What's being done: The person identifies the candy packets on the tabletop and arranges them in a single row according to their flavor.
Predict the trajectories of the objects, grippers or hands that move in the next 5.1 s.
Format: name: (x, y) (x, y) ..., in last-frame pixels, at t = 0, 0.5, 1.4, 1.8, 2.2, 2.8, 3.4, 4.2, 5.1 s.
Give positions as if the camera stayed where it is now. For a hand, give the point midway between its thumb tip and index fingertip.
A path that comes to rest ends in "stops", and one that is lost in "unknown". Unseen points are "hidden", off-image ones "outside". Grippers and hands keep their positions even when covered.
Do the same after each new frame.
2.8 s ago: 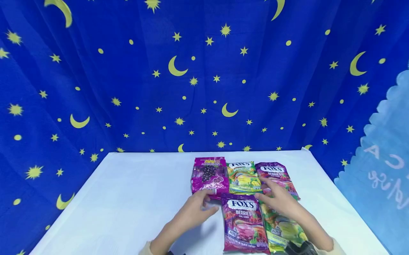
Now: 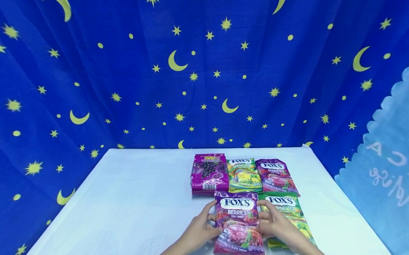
purple Fox's Berries candy packet: (238, 223) (225, 216) (187, 188) (174, 183) (164, 177) (153, 176) (151, 177) stops
left hand: (219, 215) (207, 208) (169, 183) (157, 178) (147, 173) (136, 172) (132, 177) (129, 177) (134, 168)
right hand: (253, 215) (240, 207) (202, 180) (188, 176) (177, 172) (167, 173) (166, 175) (158, 181) (163, 173)

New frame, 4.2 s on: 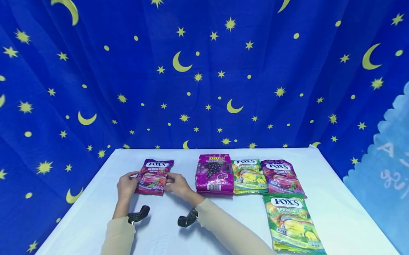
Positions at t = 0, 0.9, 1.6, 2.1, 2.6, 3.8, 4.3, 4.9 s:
left hand: (135, 177) (140, 169) (179, 170) (190, 170) (205, 169) (250, 175) (258, 177) (262, 173)
right hand: (163, 181) (168, 173) (198, 167) (218, 169) (238, 167) (270, 161) (283, 164) (295, 170)

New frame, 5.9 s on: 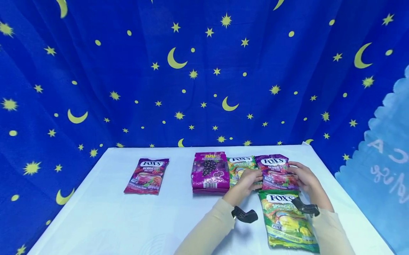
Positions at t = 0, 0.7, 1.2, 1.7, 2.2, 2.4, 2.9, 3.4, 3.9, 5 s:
purple Fox's Berries candy packet: (277, 172) (266, 168) (257, 167) (249, 170) (240, 173) (237, 174) (232, 176) (225, 176) (205, 173) (174, 170)
left hand: (261, 172) (254, 167) (242, 163) (233, 164) (223, 168) (220, 168) (214, 170) (207, 169) (188, 167) (158, 166)
right hand: (287, 166) (278, 161) (270, 160) (262, 164) (253, 165) (250, 166) (244, 168) (237, 169) (218, 165) (181, 167)

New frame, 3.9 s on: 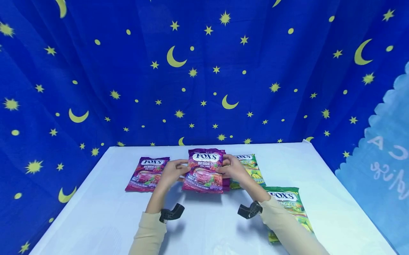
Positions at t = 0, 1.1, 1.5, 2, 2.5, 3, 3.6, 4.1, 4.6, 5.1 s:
purple Fox's Berries candy packet: (205, 171) (174, 168) (173, 172) (172, 172) (170, 172) stops
magenta grape gummy packet: (226, 181) (226, 181) (226, 181) (226, 181) (226, 181) (226, 181) (226, 181) (226, 181) (214, 170) (213, 170)
left hand: (188, 165) (158, 164) (158, 168) (156, 169) (152, 169) (152, 168) (176, 157) (193, 162) (194, 165) (193, 166)
right hand: (218, 163) (181, 166) (180, 173) (178, 176) (174, 174) (174, 172) (186, 163) (210, 159) (224, 165) (222, 170)

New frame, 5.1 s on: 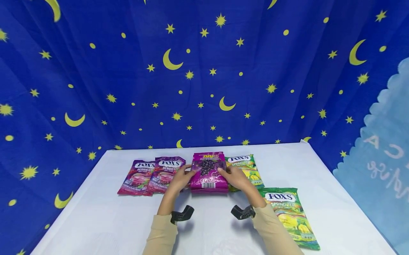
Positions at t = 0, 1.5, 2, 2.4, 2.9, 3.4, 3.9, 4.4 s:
magenta grape gummy packet: (209, 172) (214, 172) (215, 172) (214, 172) (212, 172) (204, 171) (198, 170) (198, 170)
left hand: (191, 168) (196, 165) (196, 165) (195, 165) (194, 164) (185, 165) (181, 164) (181, 165)
right hand: (220, 172) (227, 166) (228, 164) (227, 163) (226, 163) (216, 164) (210, 163) (209, 163)

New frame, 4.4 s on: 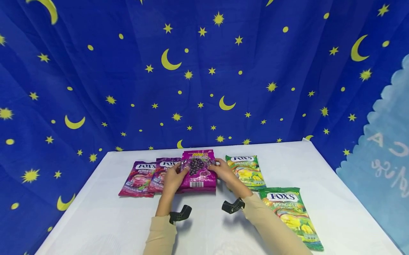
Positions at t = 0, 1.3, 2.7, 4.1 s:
green and yellow Fox's Spring Tea candy packet: (245, 173) (245, 173) (245, 172) (230, 169)
left hand: (182, 166) (220, 161) (234, 165) (212, 166)
right hand: (209, 164) (238, 162) (255, 167) (241, 162)

